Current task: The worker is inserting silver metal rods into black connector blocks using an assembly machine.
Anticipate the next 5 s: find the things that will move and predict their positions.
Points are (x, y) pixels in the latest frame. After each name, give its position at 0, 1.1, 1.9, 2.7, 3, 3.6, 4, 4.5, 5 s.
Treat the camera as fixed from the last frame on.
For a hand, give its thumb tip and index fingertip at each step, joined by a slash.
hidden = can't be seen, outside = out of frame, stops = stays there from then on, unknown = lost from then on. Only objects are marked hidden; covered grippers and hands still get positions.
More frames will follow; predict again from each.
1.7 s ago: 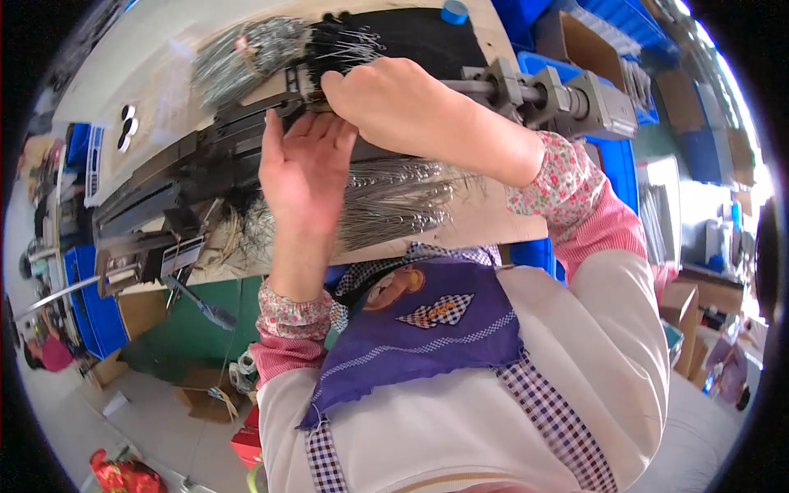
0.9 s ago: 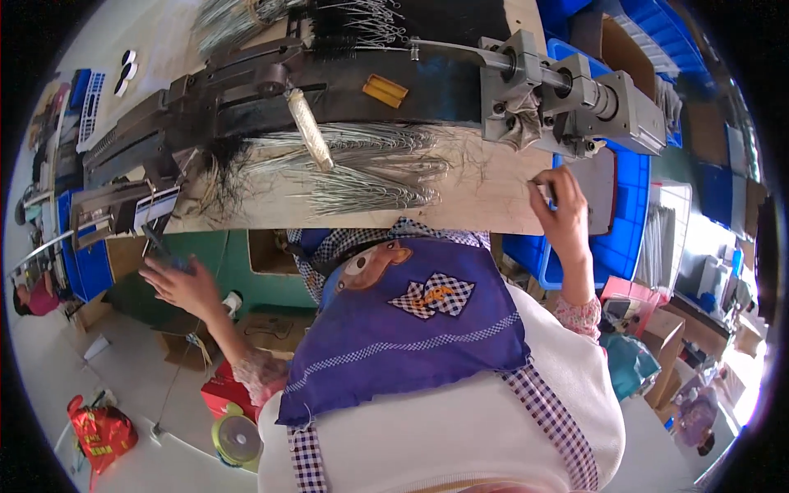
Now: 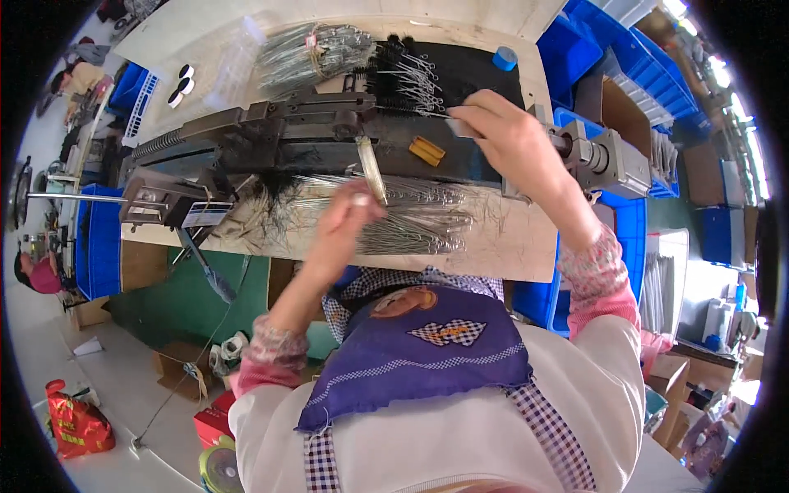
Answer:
yellow grooved block: (427, 150) (427, 150) (427, 150) (454, 190) (503, 150) (405, 113) (392, 102) (384, 111) (373, 99)
small flat metal plate: (461, 127) (410, 108) (377, 106) (472, 179) (534, 138) (470, 118) (432, 109) (388, 103) (370, 116)
silver lever handle: (371, 170) (371, 170) (352, 154) (354, 165) stops
left hand: (363, 192)/(373, 196) (401, 117)/(394, 123) (340, 146)/(367, 149) (251, 192)/(266, 193) (453, 127)/(455, 149) (389, 112)/(404, 128) (356, 102)/(419, 102) (327, 116)/(388, 104) (323, 109)/(386, 98)
right hand: (473, 133)/(462, 115) (423, 117)/(422, 105) (372, 113)/(373, 102) (456, 172)/(468, 168) (503, 132)/(512, 134) (410, 103)/(400, 98) (421, 86)/(408, 74) (410, 100)/(402, 92) (407, 109)/(393, 101)

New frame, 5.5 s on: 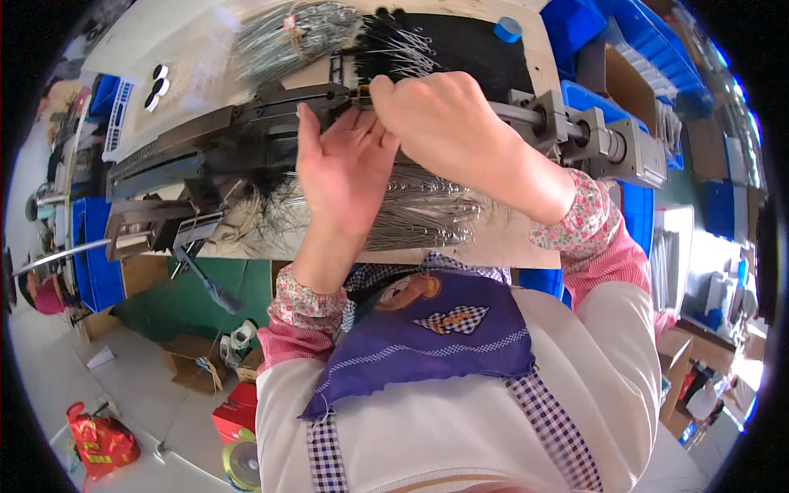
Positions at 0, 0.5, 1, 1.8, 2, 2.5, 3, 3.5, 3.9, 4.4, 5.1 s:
yellow grooved block: (364, 96) (424, 132) (432, 130) stops
small flat metal plate: (436, 183) (479, 232) (496, 230) (444, 114) (419, 121) (410, 106) (400, 90) (368, 105) (364, 106) (355, 124) (351, 76)
silver lever handle: (351, 168) (351, 168) (351, 168) (363, 161) (344, 140) (273, 175) (270, 170) (265, 164) (270, 161) (277, 164) (287, 162)
blue-grey lever handle: (222, 296) (222, 296) (185, 320) (218, 310) stops
looped silver wire: hidden hidden hidden hidden hidden (455, 121) (356, 98) hidden hidden hidden hidden
left hand: (302, 104)/(372, 100) (392, 140)/(416, 129) (194, 303)/(161, 317) (380, 194)/(393, 202) (338, 170)/(356, 181) (456, 141)/(457, 147) (339, 132)/(339, 123) (242, 142)/(270, 166) (241, 146)/(276, 154) (247, 148)/(304, 140) (242, 146)/(302, 128)
right hand: (403, 114)/(400, 99) (476, 236)/(472, 223) (489, 234)/(492, 228) (457, 113)/(444, 99) (442, 119)/(434, 109) (438, 85)/(438, 69) (379, 102)/(377, 86) (373, 106)/(371, 97) (380, 104)/(364, 100) (378, 114)/(375, 108) (363, 104)/(361, 95)

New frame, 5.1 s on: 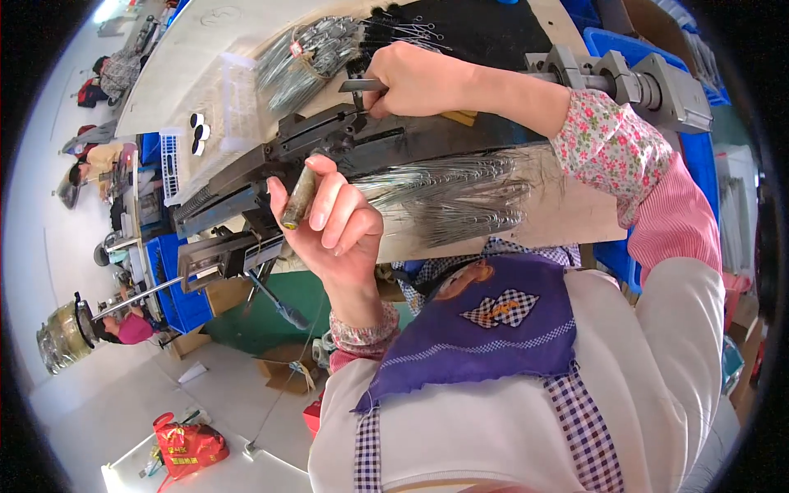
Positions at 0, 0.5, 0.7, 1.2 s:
small flat metal plate: (361, 85) (370, 102) hidden hidden
silver lever handle: (300, 196) (380, 177) stops
blue-grey lever handle: (291, 316) (291, 316) (288, 315) (304, 290)
left hand: (272, 181)/(314, 155) (408, 186)/(397, 171) (292, 294)/(274, 291) (299, 228)/(318, 221)
right hand: (382, 109)/(378, 100) (385, 105)/(378, 99) (475, 177)/(468, 175) (477, 101)/(482, 90)

